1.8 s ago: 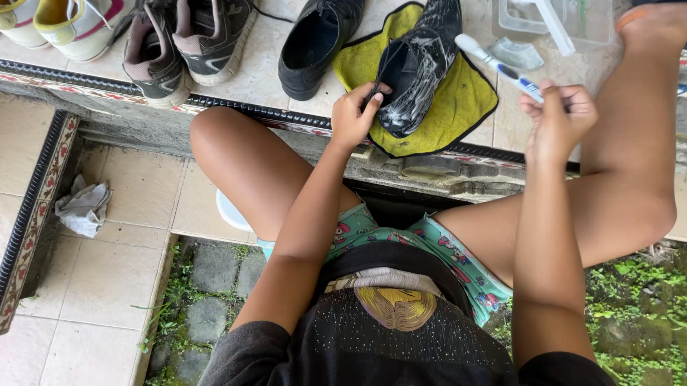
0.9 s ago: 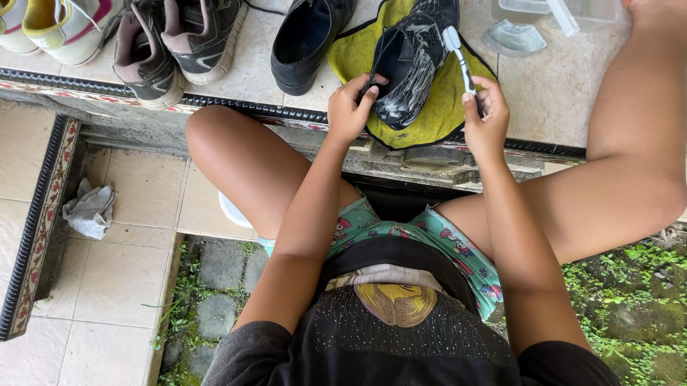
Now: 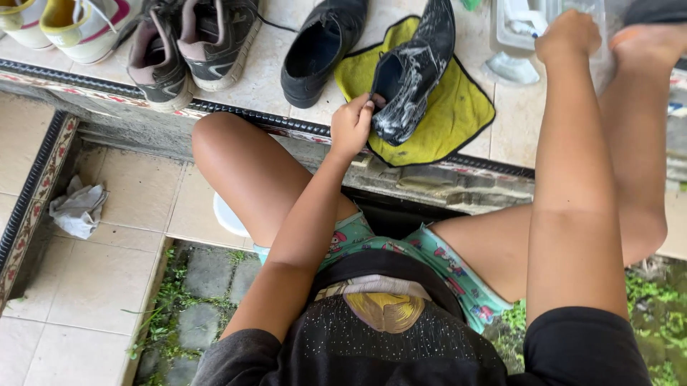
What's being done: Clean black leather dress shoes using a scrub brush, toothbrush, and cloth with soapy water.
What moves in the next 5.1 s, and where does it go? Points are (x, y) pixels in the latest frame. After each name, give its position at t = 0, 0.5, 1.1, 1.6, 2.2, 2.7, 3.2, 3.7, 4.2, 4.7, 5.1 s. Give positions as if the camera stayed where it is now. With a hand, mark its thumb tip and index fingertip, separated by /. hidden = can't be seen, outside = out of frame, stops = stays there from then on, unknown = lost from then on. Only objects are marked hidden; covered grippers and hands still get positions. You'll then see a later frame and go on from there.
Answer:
black leather dress shoe: (414, 73) (416, 73) (416, 79) (415, 77) (416, 74) (414, 75) (412, 80) (411, 81) (411, 80) (422, 74) (433, 68)
white and blue toothbrush: (534, 26) (525, 35) (454, 92) (479, 78) (527, 24) (524, 50) (440, 113) (441, 109) (411, 142) (485, 92) (491, 105)
left hand: (369, 104)/(381, 105) (373, 107)/(384, 105) (380, 105)/(380, 116) (377, 107)/(385, 107) (377, 105)/(385, 105) (370, 102)/(381, 107) (370, 101)/(380, 111) (371, 102)/(380, 111) (369, 101)/(381, 109) (387, 101)/(396, 108) (422, 132)/(407, 117)
right hand: (550, 45)/(552, 40) (543, 36)/(531, 54) (468, 112)/(464, 95) (483, 103)/(489, 79) (542, 42)/(534, 31) (538, 71)/(536, 52) (452, 124)/(445, 112) (446, 116)/(446, 104) (426, 146)/(415, 138) (490, 108)/(493, 103) (493, 119)/(491, 113)

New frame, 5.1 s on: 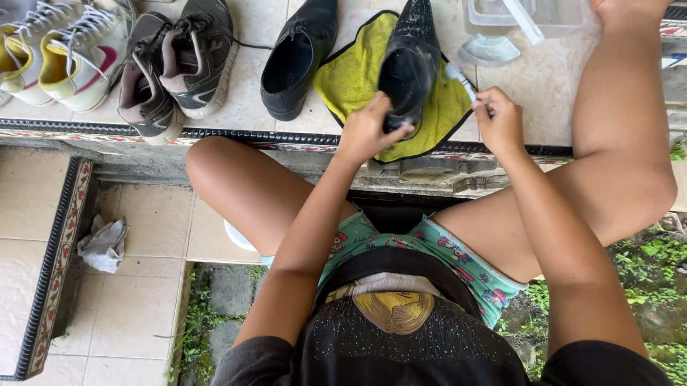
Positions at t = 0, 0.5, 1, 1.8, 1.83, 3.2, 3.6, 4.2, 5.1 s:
black leather dress shoe: (410, 64) (404, 60) (401, 65) (403, 67) (404, 66) (407, 66) (410, 69) (402, 66) (391, 62)
white and blue toothbrush: (470, 92) (465, 108) (503, 99) (509, 111) stops
yellow and grey cloth: (434, 109) (434, 109) (434, 109) (421, 116) (419, 116) (410, 139) (410, 142) (397, 141) (386, 144)
left hand: (405, 129)/(389, 116) (406, 93)/(395, 79) (353, 107)/(334, 85) (364, 72)/(380, 57) (368, 72)/(379, 56) (388, 85)/(380, 59) (393, 88)/(386, 61) (381, 84)/(375, 56) (357, 90)/(354, 67)
right hand: (478, 106)/(475, 100) (472, 126)/(473, 120) (515, 121)/(514, 110) (456, 77)/(452, 67) (448, 74)/(446, 62) (445, 62)/(430, 53) (457, 96)/(428, 82) (434, 133)/(422, 112) (409, 124)/(401, 87)

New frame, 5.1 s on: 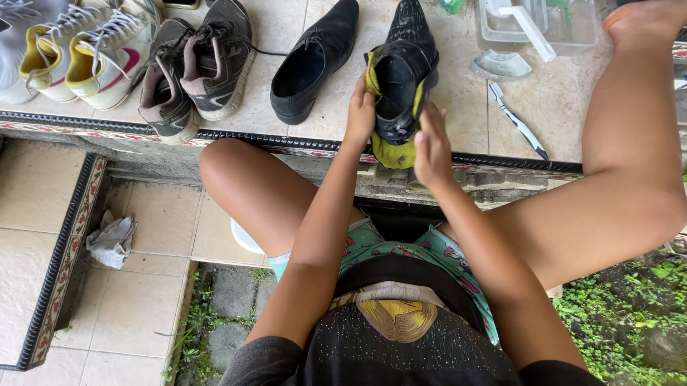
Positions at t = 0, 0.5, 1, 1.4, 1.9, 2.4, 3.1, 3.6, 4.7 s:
black leather dress shoe: (406, 66) (398, 66) (399, 66) (416, 64) (405, 57) (408, 48) stops
yellow and grey cloth: (397, 148) (406, 141) (429, 113) (391, 127) (389, 129) (415, 128) (404, 96) (407, 105) (399, 90)
left hand: (370, 93)/(368, 70) (361, 94)/(358, 74) (362, 90)/(360, 71) (378, 92)/(383, 83) (358, 98)/(366, 87) (411, 99)/(393, 70) (403, 92)/(408, 90) (405, 94)/(410, 87) (412, 113)/(386, 87)
right hand: (422, 129)/(416, 92) (425, 94)/(424, 62) (472, 93)/(483, 87) (409, 127)/(409, 117) (410, 109)/(403, 103) (436, 109)/(435, 106) (435, 101)/(412, 89) (439, 107)/(431, 97) (433, 105)/(417, 96)

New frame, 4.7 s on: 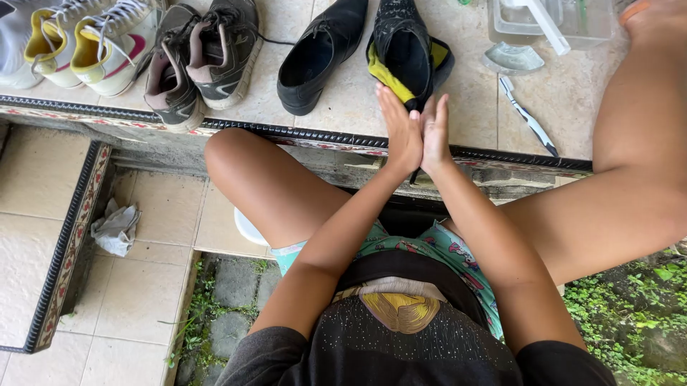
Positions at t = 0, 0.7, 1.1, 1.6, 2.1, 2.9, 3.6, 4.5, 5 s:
black leather dress shoe: (405, 45) (404, 48) (408, 45) (408, 46) (410, 52) (410, 50) (402, 76) (389, 73) (395, 68)
yellow and grey cloth: (399, 88) (387, 81) (388, 84) (389, 80) (403, 101) (407, 123) (423, 94) (427, 93) (414, 80)
left hand: (413, 111)/(387, 85) (416, 114)/(385, 85) (402, 108)/(376, 84) (399, 116)/(387, 84) (395, 92)/(380, 65) (415, 87)/(417, 85) (374, 108)/(379, 87) (366, 101)/(362, 119) (373, 103)/(368, 122)
right hand: (433, 104)/(418, 95) (435, 93)/(420, 75) (406, 115)/(412, 84) (405, 116)/(411, 87) (423, 99)/(421, 77) (455, 95)/(429, 78) (408, 130)/(400, 105) (452, 86)/(453, 79) (402, 118)/(413, 77)

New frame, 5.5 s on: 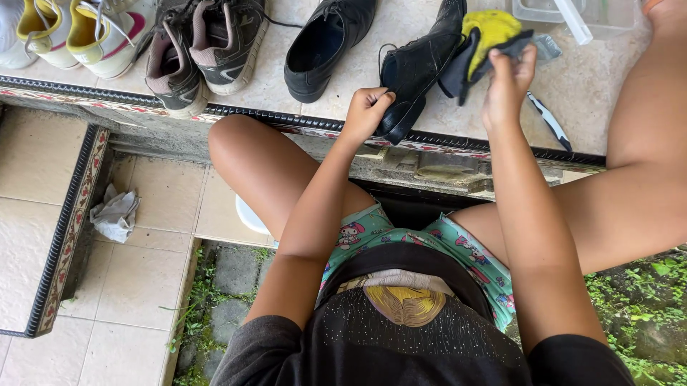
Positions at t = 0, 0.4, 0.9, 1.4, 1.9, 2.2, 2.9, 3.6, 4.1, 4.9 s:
black leather dress shoe: (421, 64) (407, 85) (416, 80) (442, 68) (458, 49) (465, 58) (459, 102) (452, 124) stops
yellow and grey cloth: (483, 47) (444, 69) (442, 55) (464, 107) (478, 109) (521, 97) (513, 101) (474, 121) (491, 86) (481, 120)
left hand: (390, 96)/(386, 115) (395, 70)/(397, 71) (397, 71)/(404, 98) (419, 35)/(430, 51) (436, 23)/(428, 43) (439, 54)/(434, 60) (447, 111)/(441, 105) (445, 101)/(459, 90) (476, 110)/(469, 54) (463, 109)/(476, 83)
right hand: (492, 51)/(508, 41) (447, 82)/(454, 58) (440, 78)/(443, 65) (479, 98)/(474, 90) (511, 100)/(500, 87) (515, 109)/(532, 71) (482, 119)/(493, 87) (479, 96)/(469, 109) (505, 71)/(492, 80) (473, 136)/(481, 128)

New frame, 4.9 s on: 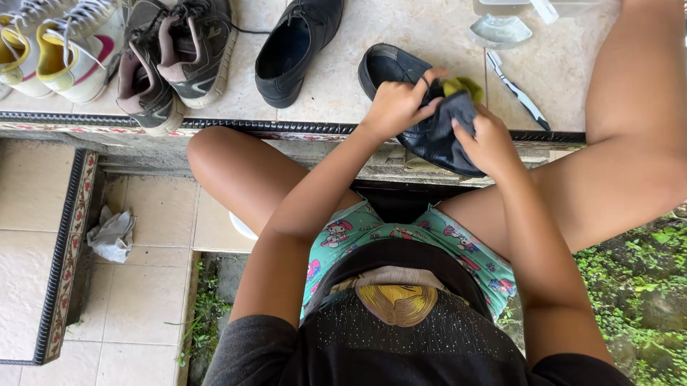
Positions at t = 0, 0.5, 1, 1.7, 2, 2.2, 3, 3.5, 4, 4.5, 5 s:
black leather dress shoe: (425, 118) (402, 126) (378, 129) (389, 142) (390, 141) (394, 137) (399, 131) (398, 127) stops
yellow and grey cloth: (455, 107) (516, 142) (400, 134) (428, 102) (415, 123) (418, 158) (427, 112) (429, 147) (481, 182) (416, 154) (448, 216)
left hand: (434, 99)/(443, 71) (388, 105)/(399, 92) (354, 99)/(371, 103) (391, 108)/(386, 116) (396, 104)/(390, 112) (401, 109)/(393, 115) (397, 98)/(393, 103) (398, 93)/(392, 100) (396, 96)/(394, 101) (398, 93)/(397, 94) (393, 91)/(394, 93)
right hand: (448, 124)/(456, 115) (551, 123)/(551, 114) (412, 138)/(407, 131) (413, 120)/(435, 134) (405, 160)/(419, 135) (414, 208)/(420, 194) (436, 78)/(447, 87) (429, 154)/(429, 119) (481, 186)/(499, 148) (396, 163)/(408, 142) (440, 221)/(431, 204)

